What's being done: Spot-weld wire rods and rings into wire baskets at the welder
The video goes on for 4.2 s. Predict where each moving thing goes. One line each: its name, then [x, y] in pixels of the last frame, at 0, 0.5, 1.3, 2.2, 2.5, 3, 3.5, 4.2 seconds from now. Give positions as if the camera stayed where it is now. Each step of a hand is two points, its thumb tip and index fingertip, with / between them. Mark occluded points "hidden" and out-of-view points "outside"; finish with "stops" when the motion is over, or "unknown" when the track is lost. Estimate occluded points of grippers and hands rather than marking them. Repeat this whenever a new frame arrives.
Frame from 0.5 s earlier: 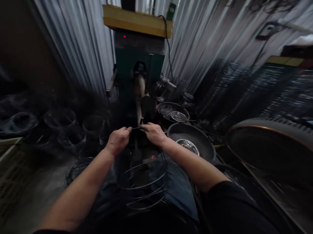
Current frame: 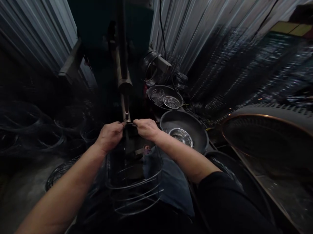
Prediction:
wire basket with tall loop: [134, 175] [134, 165] [135, 163] [137, 165] [136, 164] [135, 159] [136, 158] [133, 159]
left hand: [124, 128]/[127, 128] [121, 119]/[123, 122] [119, 117]/[123, 118] [120, 118]/[125, 118] [122, 117]/[124, 119] [114, 122]/[114, 118] stops
right hand: [135, 126]/[133, 125] [132, 117]/[132, 118] [130, 116]/[130, 115] [136, 116]/[130, 116] [133, 116]/[131, 117] [137, 115]/[137, 112] stops

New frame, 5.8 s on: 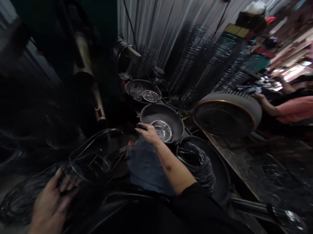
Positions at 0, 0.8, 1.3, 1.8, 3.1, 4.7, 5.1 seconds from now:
wire basket with tall loop: hidden hidden [97, 148] [86, 148] [78, 128] [103, 134] [144, 115]
short wire rod: hidden hidden [160, 141] [107, 134] [97, 113] hidden hidden
right hand: [138, 127]/[138, 124] [162, 126]/[162, 128] [157, 140]/[158, 141] [108, 136]/[110, 137] [98, 115]/[103, 116] [125, 124]/[128, 126] [164, 121]/[163, 123]

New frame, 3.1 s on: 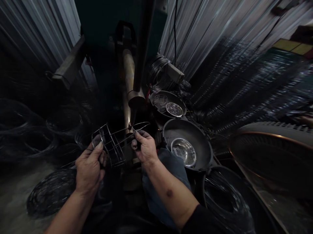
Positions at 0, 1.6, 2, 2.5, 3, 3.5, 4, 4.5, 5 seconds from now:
wire basket with tall loop: [113, 143] [136, 154] [177, 136] [171, 137] [137, 164] [120, 172] [113, 165] [112, 150] [110, 145]
short wire rod: hidden hidden hidden hidden hidden [188, 153] [137, 151] [135, 139] [131, 129]
left hand: [104, 142]/[104, 143] [135, 160]/[131, 153] [192, 144]/[182, 132] [175, 141]/[166, 132] [130, 165]/[126, 169] [109, 173]/[107, 176] [100, 169]/[100, 171] [99, 157]/[97, 161] [98, 144]/[97, 144]
right hand: [134, 131]/[137, 133] [158, 145]/[160, 147] [196, 144]/[195, 146] [185, 153]/[185, 152] unknown

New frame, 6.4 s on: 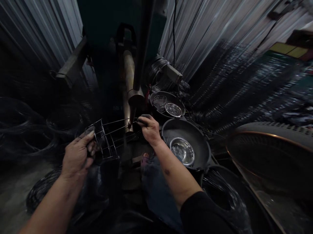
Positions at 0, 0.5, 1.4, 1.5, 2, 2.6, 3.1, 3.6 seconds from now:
wire basket with tall loop: [107, 138] [106, 144] [121, 184] [122, 182] [125, 172] [116, 166] [113, 154] [111, 142]
short wire rod: hidden hidden hidden hidden [185, 150] [147, 155] [136, 145] [132, 129]
left hand: [96, 133]/[93, 138] [95, 140]/[92, 145] [117, 213]/[122, 196] [121, 211]/[126, 194] [122, 173]/[118, 165] [102, 170]/[100, 164] [102, 159]/[99, 154] [101, 143]/[99, 140]
right hand: [139, 122]/[136, 121] [141, 128]/[138, 127] [173, 149]/[173, 148] [177, 154]/[177, 152] [184, 152]/[185, 148] [152, 158]/[151, 158] [137, 148]/[138, 149] [133, 132]/[135, 134]

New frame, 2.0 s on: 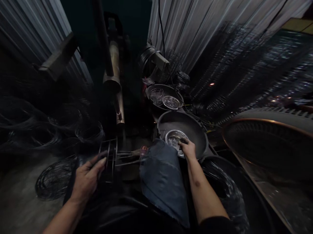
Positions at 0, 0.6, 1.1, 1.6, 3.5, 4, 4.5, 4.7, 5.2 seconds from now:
wire basket with tall loop: [112, 160] [103, 155] [99, 143] [97, 132] outside hidden hidden hidden hidden
short wire rod: [179, 141] [134, 144] [121, 135] [118, 120] hidden hidden hidden hidden hidden
left hand: [107, 160]/[106, 154] [89, 157]/[89, 152] [89, 148]/[88, 144] [87, 133]/[87, 131] outside unknown
right hand: [178, 143]/[179, 140] [137, 146]/[138, 147] [120, 136]/[124, 138] [118, 123]/[121, 124] unknown

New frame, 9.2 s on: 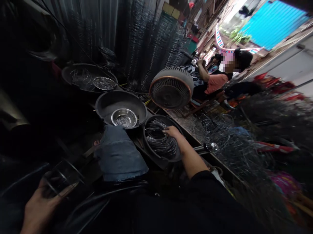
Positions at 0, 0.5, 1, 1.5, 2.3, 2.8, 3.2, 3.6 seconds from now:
shallow wire basket frame: [65, 180] [45, 173] [22, 165] outside outside outside outside outside
U-shaped wire rod: [159, 132] [173, 122] [63, 114] [39, 117] [30, 110] [28, 106] [28, 104] [31, 103]
right hand: [163, 132]/[164, 132] [175, 123]/[182, 123] [67, 111]/[83, 110] [38, 115]/[53, 112] [26, 106]/[46, 106] [24, 102]/[43, 101] [25, 99]/[45, 100] [34, 96]/[56, 99]

